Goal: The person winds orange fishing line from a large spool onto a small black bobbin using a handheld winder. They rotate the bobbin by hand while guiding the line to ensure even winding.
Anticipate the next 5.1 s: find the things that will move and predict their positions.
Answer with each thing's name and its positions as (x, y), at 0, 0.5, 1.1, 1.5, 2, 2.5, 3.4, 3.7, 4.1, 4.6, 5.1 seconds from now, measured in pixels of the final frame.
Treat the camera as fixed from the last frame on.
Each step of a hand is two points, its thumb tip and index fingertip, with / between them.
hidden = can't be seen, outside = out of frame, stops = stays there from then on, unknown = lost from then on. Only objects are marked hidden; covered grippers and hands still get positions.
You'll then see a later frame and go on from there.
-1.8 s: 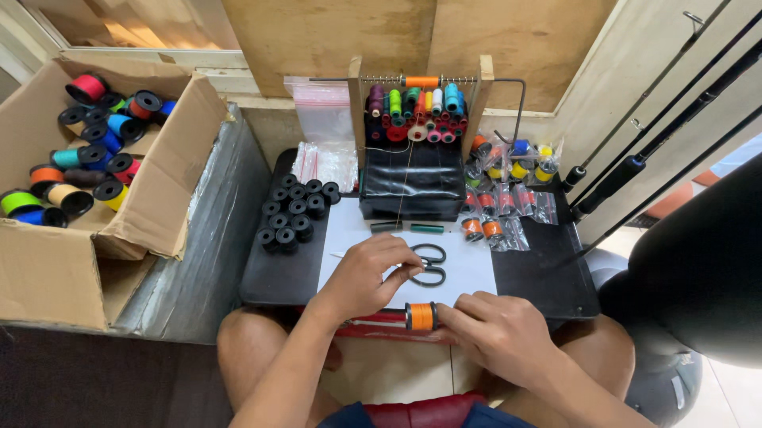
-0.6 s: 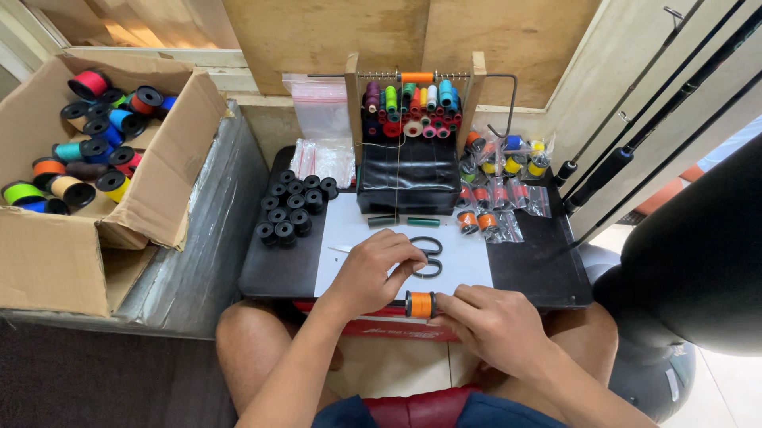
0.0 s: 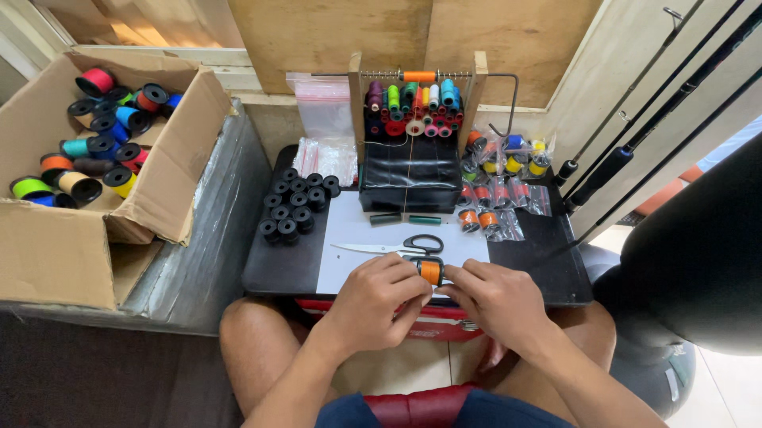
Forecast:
small black bobbin with orange line: (430, 272) (425, 295) (428, 266) (422, 289) (437, 262) (435, 269) (436, 252) (431, 262) (423, 273) (425, 274) (430, 247)
left hand: (424, 294)/(422, 299) (420, 264)/(417, 268) (423, 293)/(423, 301) (422, 253)/(423, 257) (428, 290)/(431, 293) (431, 275)/(433, 280) (425, 288)/(428, 290) (427, 270)/(429, 276) (426, 245)/(429, 249) (416, 250)/(422, 255) (428, 286)/(428, 290)
right hand: (446, 287)/(450, 275) (439, 309)/(446, 296) (445, 278)/(445, 265) (436, 297)/(445, 290) (451, 275)/(454, 266) (446, 279)/(443, 270) (451, 265)/(450, 254) (442, 273)/(440, 264) (441, 285)/(440, 274) (440, 286)/(449, 280) (445, 258)/(445, 250)

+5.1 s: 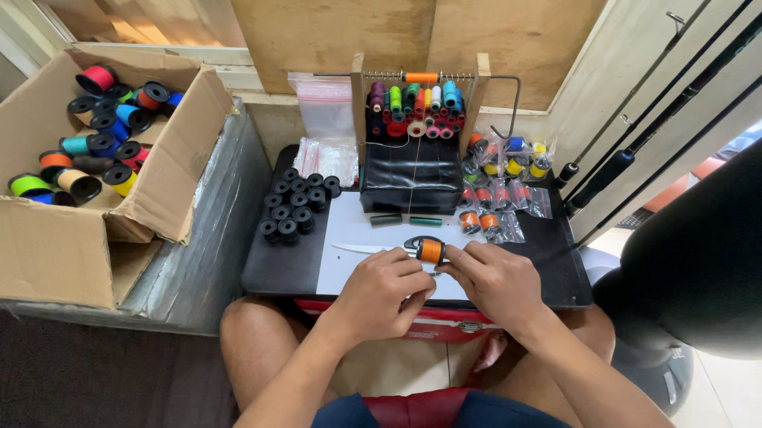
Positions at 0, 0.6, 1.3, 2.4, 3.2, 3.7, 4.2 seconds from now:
small black bobbin with orange line: (431, 251) (421, 283) (437, 246) (426, 273) (415, 300) (435, 261) (420, 289)
left hand: (429, 289)/(428, 294) (426, 240)/(428, 244) (428, 276)/(431, 277) (426, 288)/(426, 291) (425, 262)/(420, 268) (430, 301)/(432, 304) (419, 269)/(424, 278)
right hand: (446, 261)/(446, 253) (437, 292)/(438, 283) (449, 258)/(453, 250) (435, 286)/(440, 275) (429, 311)/(436, 299) (445, 277)/(450, 260) (436, 295)/(438, 289)

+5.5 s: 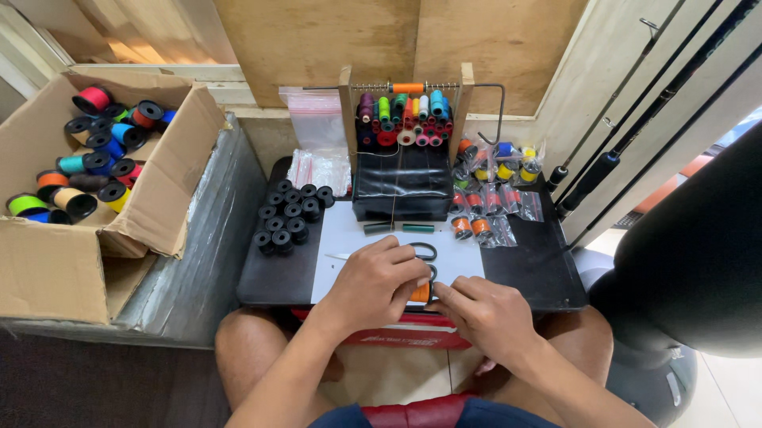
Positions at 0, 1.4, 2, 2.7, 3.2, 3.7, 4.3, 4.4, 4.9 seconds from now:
small black bobbin with orange line: (420, 290) (427, 279) (421, 295) (428, 270) (419, 291) (432, 268) (422, 284) (418, 290) (429, 276)
left hand: (411, 274)/(420, 282) (412, 283)/(415, 289) (406, 261)/(412, 267) (415, 294)/(417, 299) (407, 254)/(411, 263) (410, 293)/(416, 297) (413, 271)/(417, 277) (411, 262)/(418, 267) (405, 272)/(407, 275)
right hand: (433, 300)/(441, 293) (438, 292)/(442, 279) (442, 301)/(440, 294) (440, 284)/(444, 270) (435, 302)/(438, 292) (443, 283)/(449, 267) (435, 293)/(441, 287) (430, 297)/(444, 297) (441, 292)/(448, 278)

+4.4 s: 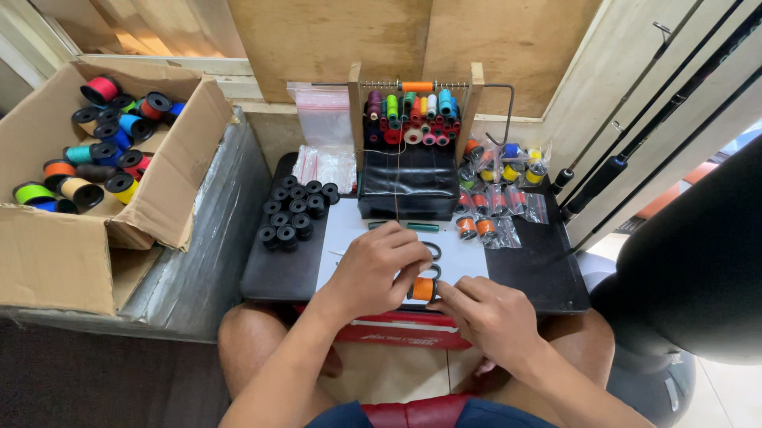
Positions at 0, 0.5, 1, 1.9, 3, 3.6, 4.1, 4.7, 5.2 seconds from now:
small black bobbin with orange line: (423, 289) (434, 276) (440, 260) (434, 278) (423, 294) (435, 268) (423, 291) (436, 274) (420, 300)
left hand: (417, 261)/(424, 266) (410, 271)/(411, 274) (410, 310)/(416, 314) (412, 274)/(410, 277) (409, 250)/(411, 256) (415, 296)/(413, 301) (410, 252)/(414, 258) (413, 298)/(415, 302) (416, 280)/(415, 285)
right hand: (434, 297)/(449, 297) (445, 292)/(452, 278) (449, 277)/(453, 259) (448, 292)/(453, 279) (440, 302)/(445, 296) (447, 281)/(450, 271) (436, 303)/(445, 296) (446, 290)/(452, 275) (454, 297)/(442, 305)

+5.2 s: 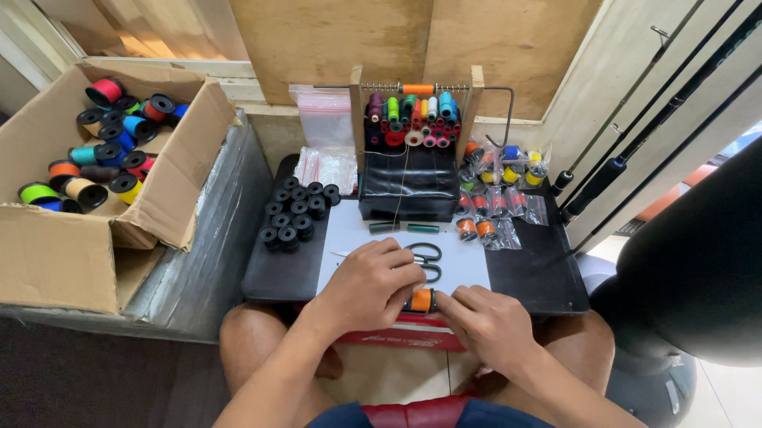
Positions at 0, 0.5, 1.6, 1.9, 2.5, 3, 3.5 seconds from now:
small black bobbin with orange line: (420, 300) (428, 295) (417, 307) (424, 301) (437, 266) (417, 300) (432, 277)
left hand: (416, 280)/(416, 285) (408, 288)/(409, 287) (406, 243)/(407, 252) (402, 260)/(405, 267) (409, 320)/(419, 325) (414, 260)/(416, 266) (409, 297)/(413, 298)
right hand: (454, 298)/(443, 305) (445, 311)/(447, 293) (436, 314)/(437, 305) (446, 309)/(444, 301) (448, 281)/(455, 267) (429, 313)/(438, 302) (447, 294)/(451, 277)

